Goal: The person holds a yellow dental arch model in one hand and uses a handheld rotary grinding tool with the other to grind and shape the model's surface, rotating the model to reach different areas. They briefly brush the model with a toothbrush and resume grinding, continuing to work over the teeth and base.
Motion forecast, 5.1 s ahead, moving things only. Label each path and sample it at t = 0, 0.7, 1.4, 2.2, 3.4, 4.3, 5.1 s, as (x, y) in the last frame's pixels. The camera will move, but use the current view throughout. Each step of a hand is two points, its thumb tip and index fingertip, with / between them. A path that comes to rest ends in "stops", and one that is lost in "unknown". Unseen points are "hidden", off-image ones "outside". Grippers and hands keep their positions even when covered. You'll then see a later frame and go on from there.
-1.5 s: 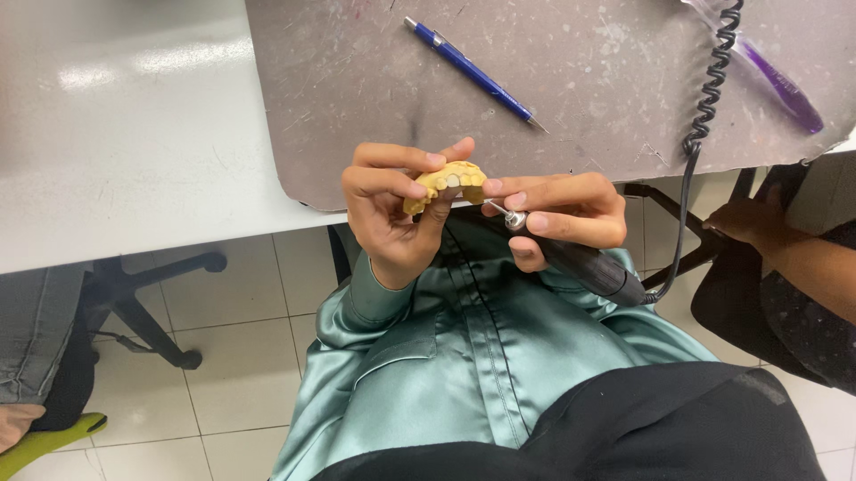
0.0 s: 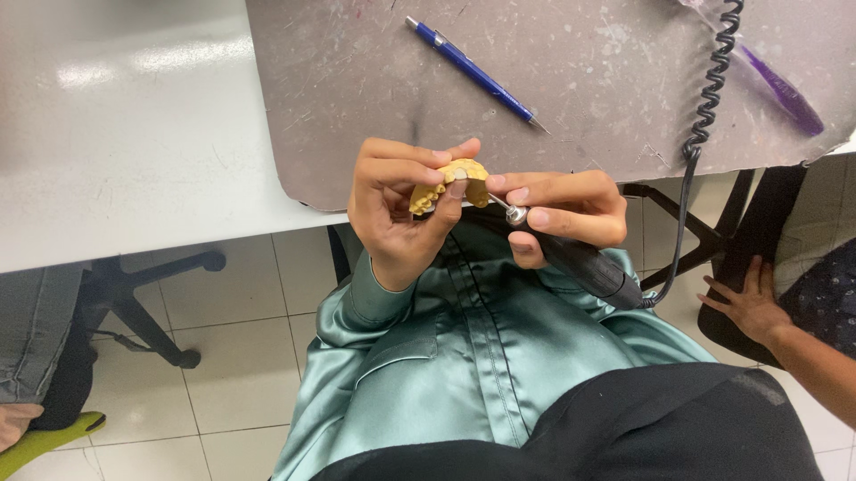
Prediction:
left hand: (459, 182)/(432, 167) (463, 167)/(463, 153) (466, 179)/(440, 161) (466, 182)/(440, 170) (470, 186)/(435, 180) (463, 195)/(423, 187) (464, 203)/(414, 204)
right hand: (510, 227)/(539, 210) (508, 224)/(539, 199) (509, 232)/(537, 210) (507, 233)/(535, 213) (500, 240)/(523, 222) (512, 235)/(537, 215) (513, 234)/(541, 214)

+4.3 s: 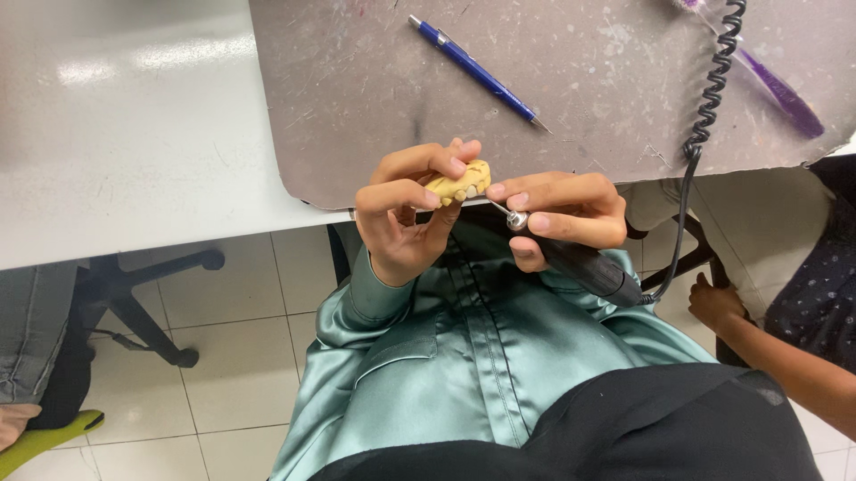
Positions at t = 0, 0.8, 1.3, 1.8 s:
black rotary grinding tool: (575, 259) (576, 260) (559, 270) (558, 272)
left hand: (465, 195)/(425, 186) (466, 202)/(416, 203) (480, 208)/(422, 220) (470, 195)/(414, 206)
right hand: (514, 234)/(538, 215) (515, 234)/(543, 215) (498, 241)/(523, 225) (501, 246)/(527, 228)

